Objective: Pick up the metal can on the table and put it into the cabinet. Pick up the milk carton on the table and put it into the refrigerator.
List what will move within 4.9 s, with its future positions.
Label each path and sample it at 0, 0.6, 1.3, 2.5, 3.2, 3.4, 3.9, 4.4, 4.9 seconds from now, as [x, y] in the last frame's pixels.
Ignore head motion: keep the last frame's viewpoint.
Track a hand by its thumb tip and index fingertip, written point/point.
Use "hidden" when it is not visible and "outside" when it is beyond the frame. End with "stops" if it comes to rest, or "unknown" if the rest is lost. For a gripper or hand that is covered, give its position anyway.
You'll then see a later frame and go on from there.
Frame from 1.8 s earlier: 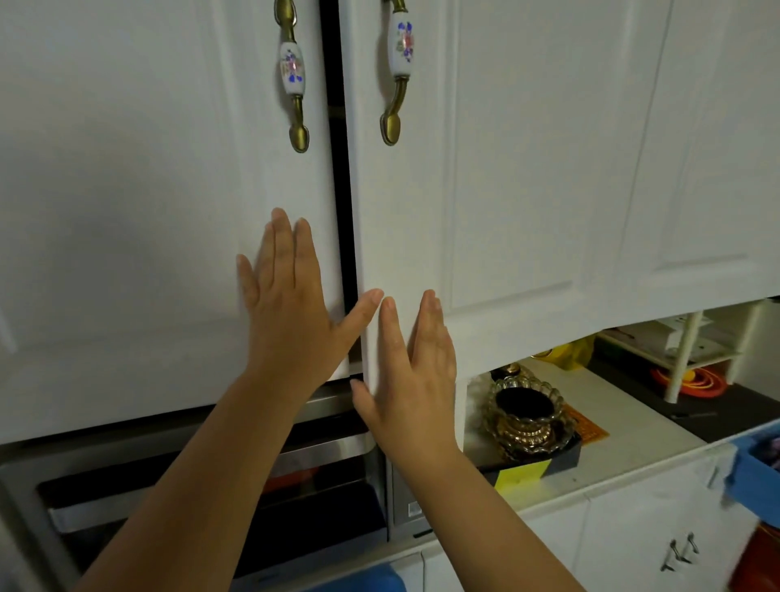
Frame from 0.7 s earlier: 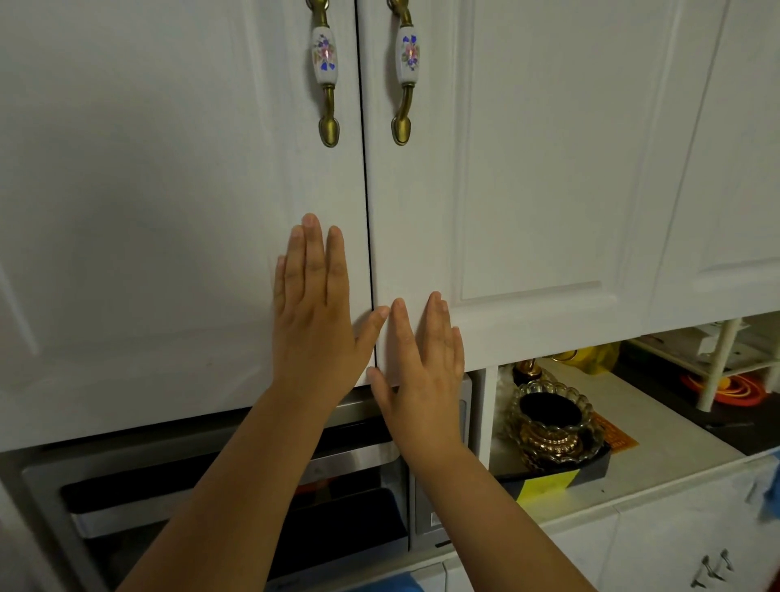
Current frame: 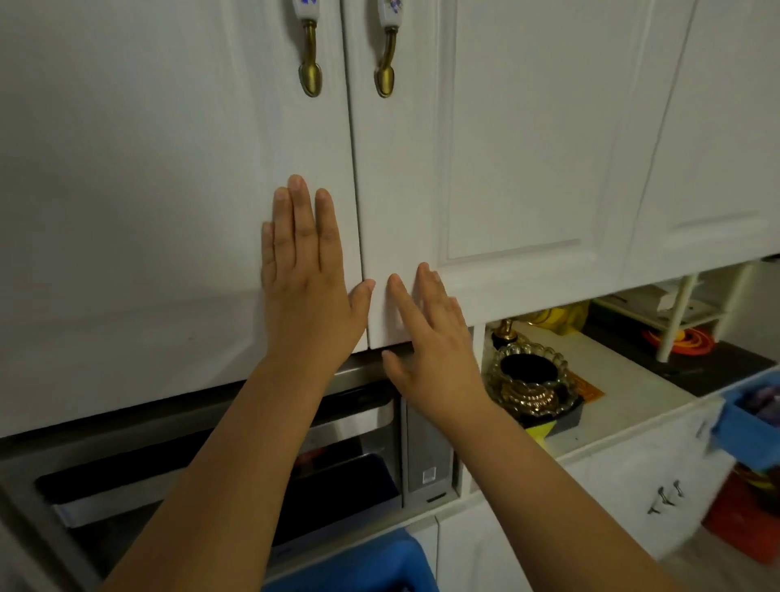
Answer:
left hand: [374, 274]/[318, 193] outside unknown
right hand: [387, 352]/[400, 276] outside unknown

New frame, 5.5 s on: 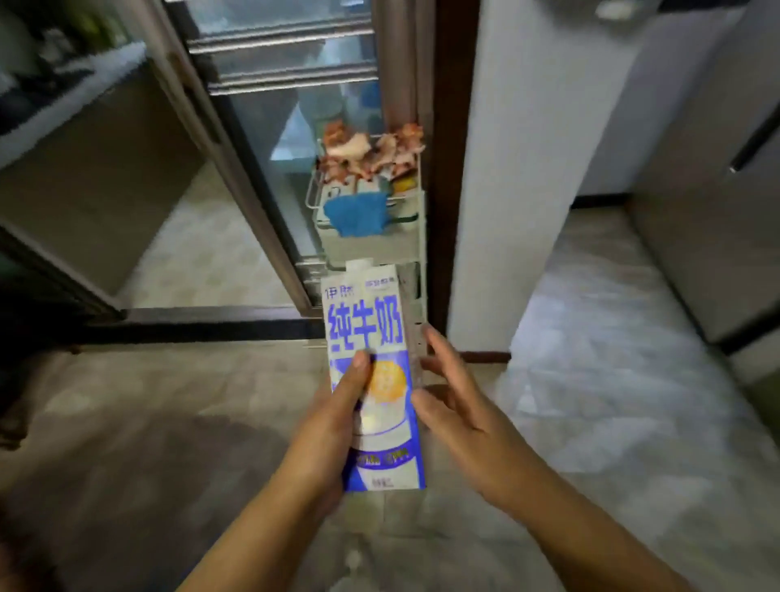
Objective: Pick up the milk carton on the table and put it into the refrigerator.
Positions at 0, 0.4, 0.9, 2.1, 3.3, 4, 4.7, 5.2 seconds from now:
blue and white milk carton: [372, 378] [527, 297] [653, 251] outside outside outside outside outside
steel refrigerator door with dispenser: [737, 232] [737, 232] [737, 232] [737, 232] [737, 232] [737, 232] outside outside
left hand: [371, 360]/[401, 364] [534, 261]/[538, 272] [681, 209]/[671, 228] outside outside outside outside outside
right hand: [412, 390]/[427, 323] [534, 258]/[564, 238] [691, 210]/[704, 196] outside outside outside outside outside

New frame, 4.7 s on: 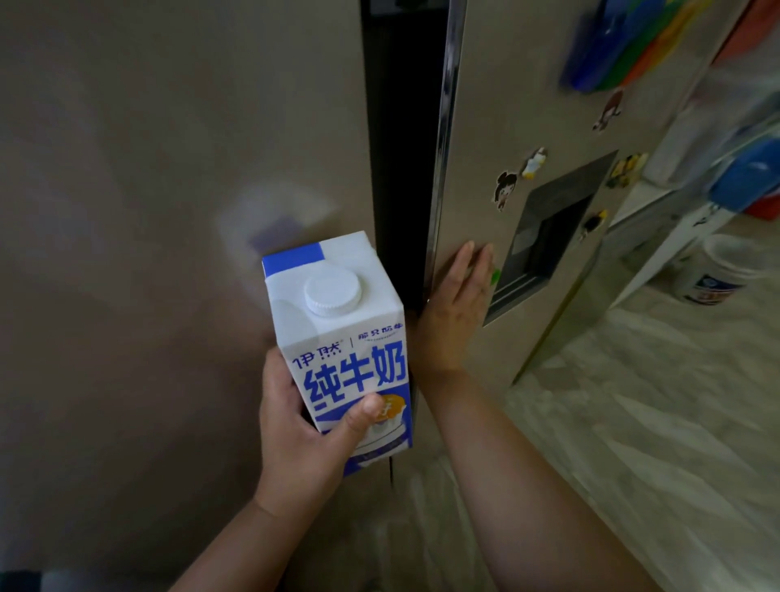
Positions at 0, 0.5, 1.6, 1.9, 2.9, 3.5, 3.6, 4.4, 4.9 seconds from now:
blue and white milk carton: [342, 354] [336, 364] [479, 416] [503, 411] [557, 411] [595, 419] [600, 396] [594, 299] [578, 330]
steel refrigerator door with dispenser: [536, 220] [540, 226] [688, 282] [739, 299] [765, 312] [755, 278] stops
left hand: [377, 398]/[325, 343] [366, 409]/[315, 349] [522, 465]/[465, 398] [528, 453]/[494, 398] [587, 451]/[542, 394] [585, 464]/[563, 394] [596, 439]/[565, 366] [580, 415]/[566, 387] [595, 420]/[572, 380]
right hand: [404, 291]/[469, 247] [425, 290]/[480, 252] [611, 454]/[718, 437] [698, 475]/outside outside [610, 429]/[638, 366] [605, 412]/[640, 357] [579, 303]/[624, 291] [565, 335]/[601, 322]

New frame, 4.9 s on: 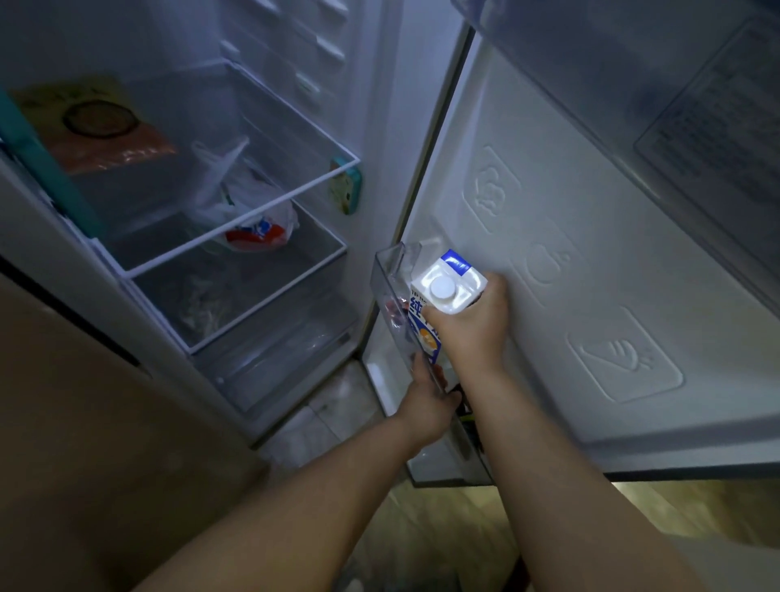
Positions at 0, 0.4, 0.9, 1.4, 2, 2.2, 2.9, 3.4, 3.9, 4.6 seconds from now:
blue and white milk carton: [441, 299] [432, 287] [432, 282] [431, 277] [431, 278] [430, 280] [456, 312] [456, 312] hidden hidden
steel refrigerator door with dispenser: [609, 220] [609, 220] [609, 220] [609, 220] [609, 220] [609, 220] [609, 220] [598, 270] [450, 190] [398, 162]
left hand: [459, 396]/[438, 350] [455, 399]/[419, 348] [452, 396]/[423, 370] [468, 405]/[428, 388] [447, 401]/[425, 357] [449, 401]/[433, 357] [549, 427]/[585, 392] [616, 539]/[665, 499] outside/[483, 512] [85, 359]/outside
right hand: [428, 305]/[465, 288] [416, 293]/[456, 281] [418, 291]/[454, 282] [410, 283]/[450, 284] [416, 293]/[454, 276] [414, 297]/[455, 280] outside outside/[734, 468] [588, 505]/[635, 454] [260, 331]/[387, 208]

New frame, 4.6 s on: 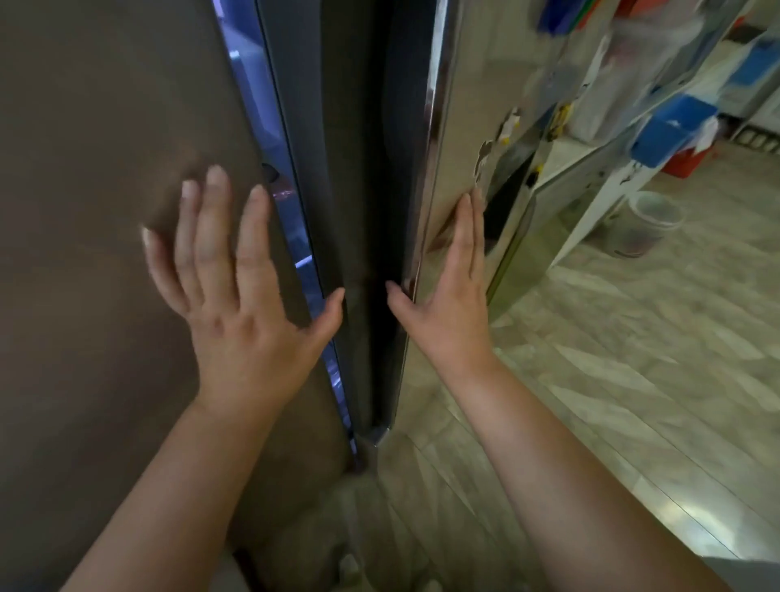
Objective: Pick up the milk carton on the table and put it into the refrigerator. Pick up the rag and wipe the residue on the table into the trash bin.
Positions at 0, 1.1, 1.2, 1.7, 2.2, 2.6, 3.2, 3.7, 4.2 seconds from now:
steel refrigerator door with dispenser: [469, 183] [461, 186] [461, 187] [421, 198] [421, 198] [421, 198] hidden hidden hidden
left hand: [332, 271]/[242, 195] [289, 264]/[260, 191] [285, 262]/[262, 191] [445, 296]/[454, 265] [690, 324]/[708, 293] [777, 264]/outside outside outside outside
right hand: [391, 281]/[471, 200] [332, 243]/[402, 177] [333, 242]/[402, 176] [511, 333]/[522, 297] [672, 331]/[682, 314] [774, 275]/outside outside outside outside

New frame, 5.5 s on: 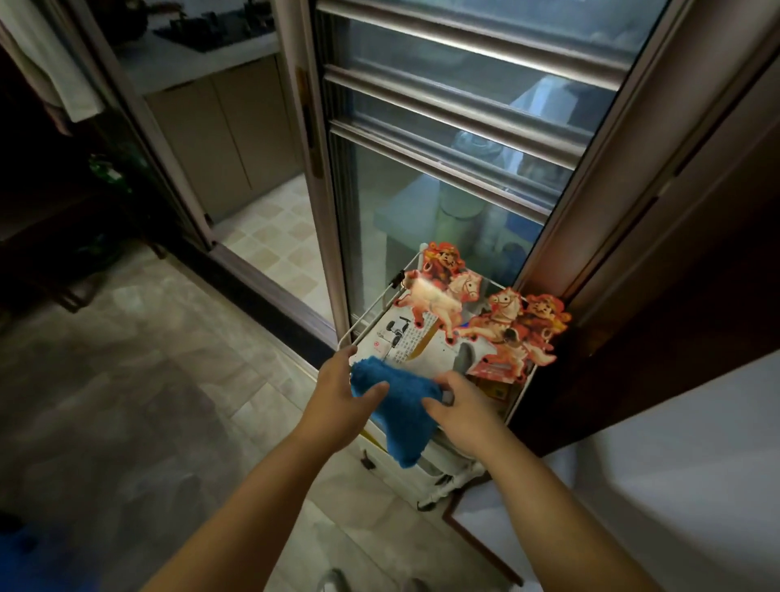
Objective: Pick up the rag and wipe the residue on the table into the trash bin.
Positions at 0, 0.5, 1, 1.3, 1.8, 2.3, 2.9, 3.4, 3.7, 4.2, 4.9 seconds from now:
blue rag: [397, 405] [396, 403] outside outside hidden hidden hidden hidden hidden hidden hidden
left hand: [385, 382]/[356, 342] [378, 388]/[361, 346] outside/[147, 587] outside unknown
right hand: [422, 397]/[428, 383] [429, 407]/[422, 368] outside/[171, 568] outside unknown

